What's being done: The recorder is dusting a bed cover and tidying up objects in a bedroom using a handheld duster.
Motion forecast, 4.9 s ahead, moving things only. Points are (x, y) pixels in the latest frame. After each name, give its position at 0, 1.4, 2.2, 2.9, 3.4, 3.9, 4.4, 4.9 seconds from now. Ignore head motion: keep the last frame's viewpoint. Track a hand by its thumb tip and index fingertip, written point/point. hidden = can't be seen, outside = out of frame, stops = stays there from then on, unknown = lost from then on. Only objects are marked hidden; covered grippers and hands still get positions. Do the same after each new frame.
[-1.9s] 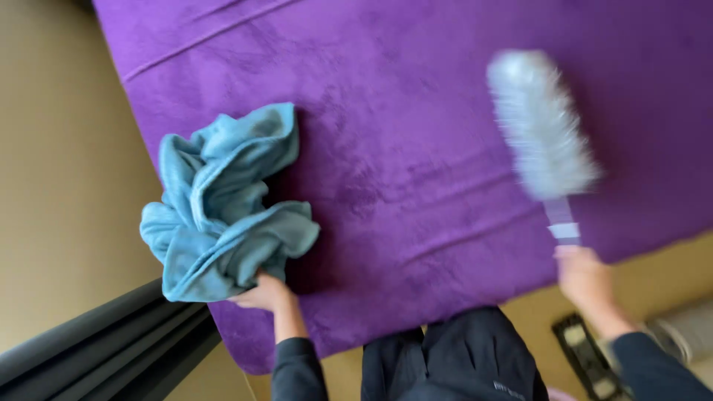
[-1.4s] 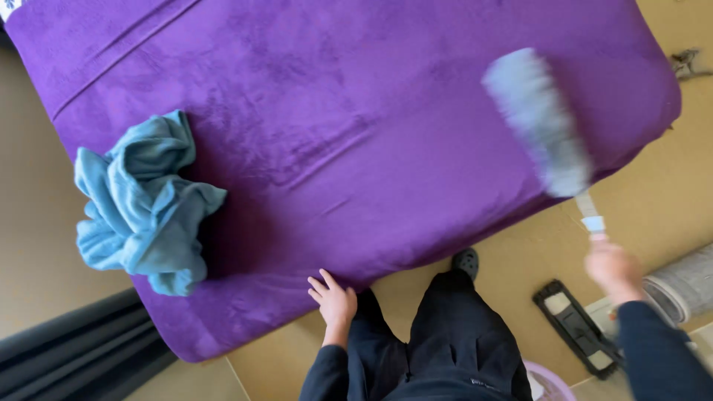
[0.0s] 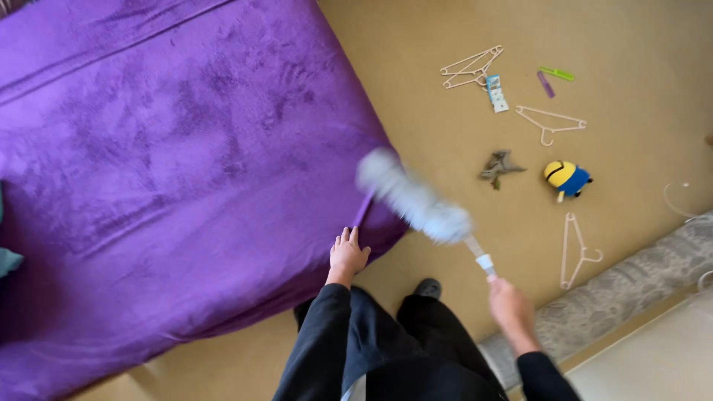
white fluffy duster: (432, 214) (355, 42) outside outside outside (248, 48) outside (367, 83)
left hand: (366, 246)/(352, 226) (396, 117)/(369, 125) (369, 46)/(344, 61) (331, 26)/(333, 51) (344, 37)/(343, 60) (352, 106)/(350, 129) (354, 146)/(354, 166) (374, 180)/(384, 202)
right hand: (493, 277)/(495, 283) (407, 2)/(399, 6) outside outside outside (297, 20)/(301, 21) outside (326, 61)/(326, 63)

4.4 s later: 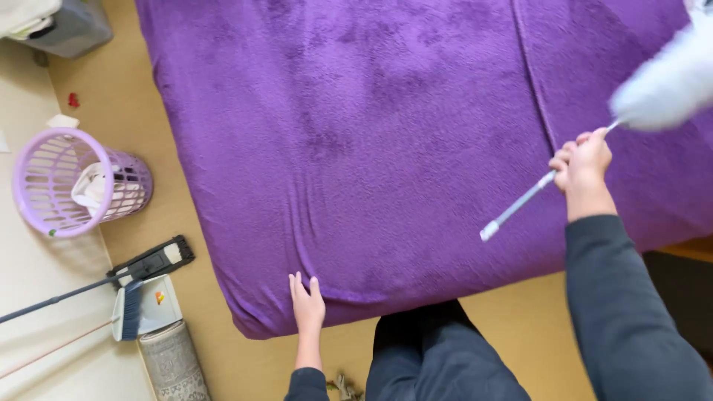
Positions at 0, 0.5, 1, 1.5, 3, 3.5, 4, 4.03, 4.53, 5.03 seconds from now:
white fluffy duster: (657, 96) (351, 323) (301, 177) (551, 255) (370, 289) (343, 295) (130, 223) (153, 206) (212, 206) (326, 147)
left hand: (311, 276)/(294, 270) (244, 301)/(221, 306) (251, 335)/(249, 332) (247, 330)/(249, 336) outside (112, 368)/(122, 354) (98, 273)/(106, 258) (98, 266)/(105, 251) (141, 193)/(151, 177) (149, 88)/(163, 75)
right hand: (579, 133)/(562, 143) (397, 276)/(403, 272) (342, 236)/(346, 243) (504, 316)/(482, 325) (317, 345)/(322, 347) (259, 334)/(272, 332) (181, 268)/(200, 270) (196, 259)/(212, 262) (248, 259)/(259, 267) (260, 188)/(259, 189)

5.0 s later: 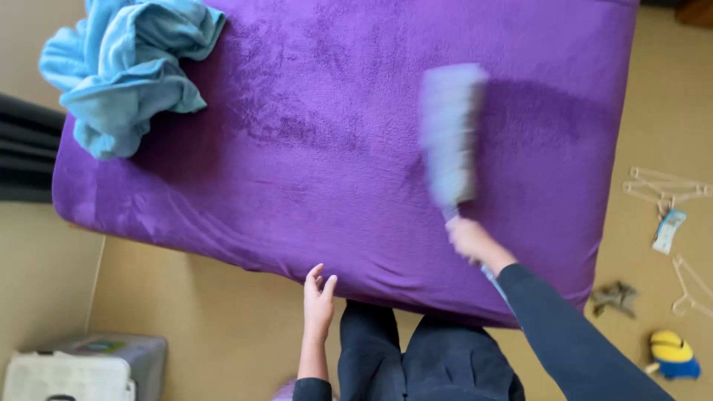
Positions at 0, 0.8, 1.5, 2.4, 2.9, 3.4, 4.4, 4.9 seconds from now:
white fluffy duster: (450, 159) (324, 172) (264, 125) (234, 241) (354, 238) (254, 174) (54, 257) (179, 113)
light blue fleece blanket: (131, 67) (131, 67) (117, 47) (372, 86) (347, 93) stops
left hand: (332, 276)/(320, 263) (232, 244)/(227, 232) (116, 97)/(48, 58) (342, 132)/(340, 99) (109, 227)/(94, 245) (52, 209)/(55, 219) (20, 205)/(24, 198) outside/(3, 125)
right hand: (454, 236)/(451, 238) (375, 226)/(377, 228) (284, 191)/(288, 196) (284, 275)/(290, 279) (308, 278)/(307, 289) (207, 231)/(213, 243) (100, 244)/(120, 247) (154, 145)/(153, 147)

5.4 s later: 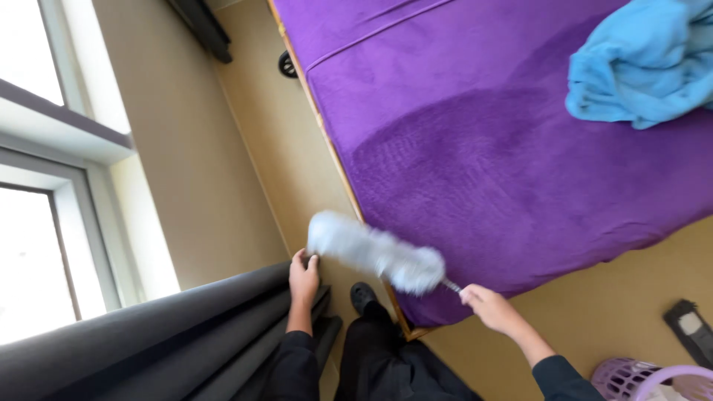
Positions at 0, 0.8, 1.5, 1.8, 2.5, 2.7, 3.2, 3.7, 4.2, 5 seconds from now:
white fluffy duster: (396, 262) (504, 120) (449, 55) (354, 57) (314, 26) outside (294, 37) (323, 19) (283, 6) (348, 96)
left hand: (318, 256)/(306, 249) (329, 141)/(330, 144) (318, 71)/(319, 72) (302, 49)/(296, 48) (253, 11)/(267, 32) (249, 8)/(262, 27) (227, 2)/(235, 20) (314, 85)/(311, 84) (275, 112)/(277, 114) (281, 124)/(283, 121)
right hand: (466, 297)/(463, 304) (470, 165)/(464, 169) (429, 105)/(426, 106) (393, 93)/(391, 101) (362, 37)/(359, 47) outside (346, 37)/(344, 47) (356, 44)/(355, 52) (319, 25)/(309, 18) (384, 105)/(371, 108)

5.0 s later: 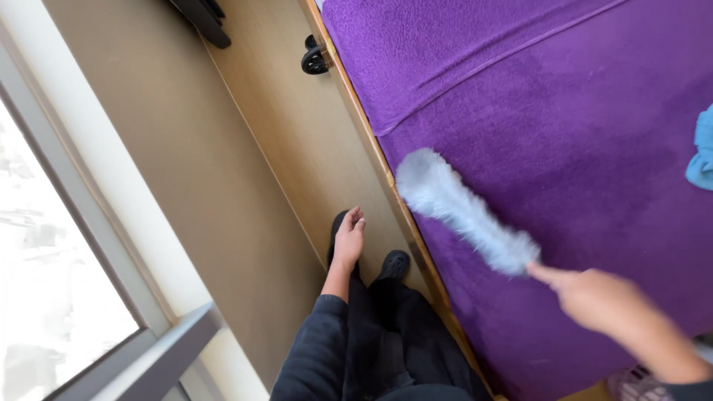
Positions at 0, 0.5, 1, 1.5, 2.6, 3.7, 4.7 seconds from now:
white fluffy duster: (483, 231) (509, 325) (540, 400) outside outside outside outside
left hand: (362, 218)/(359, 207) (350, 218)/(349, 207) (399, 254)/(398, 241) (449, 276)/(447, 259) (546, 394)/(546, 357) outside outside
right hand: (557, 277)/(523, 259) (565, 319)/(550, 311) outside/(567, 396) outside outside outside outside

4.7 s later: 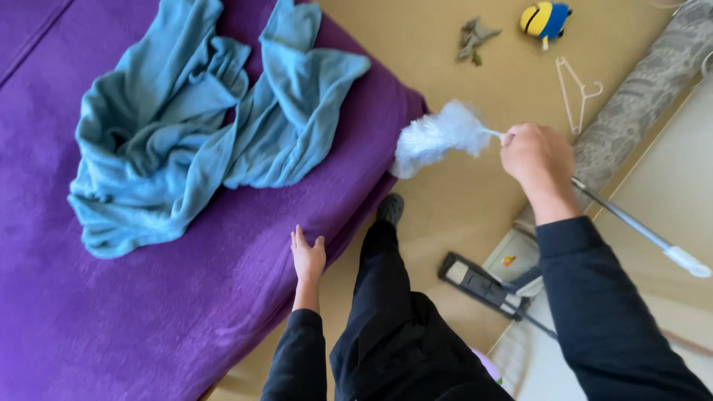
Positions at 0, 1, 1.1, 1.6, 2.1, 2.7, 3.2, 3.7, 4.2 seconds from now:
white fluffy duster: (452, 134) outside outside outside outside outside outside outside outside
light blue fleece blanket: (200, 128) (200, 128) (200, 128) (200, 128) (229, 138) (232, 175) stops
left hand: (323, 237)/(297, 224) (440, 119)/(424, 114) (449, 120)/(427, 119) (409, 111)/(395, 135) (340, 22)/(314, 6) (339, 50)/(330, 74) outside outside outside/(296, 3)
right hand: (505, 142)/(505, 145) outside outside outside outside outside outside outside outside

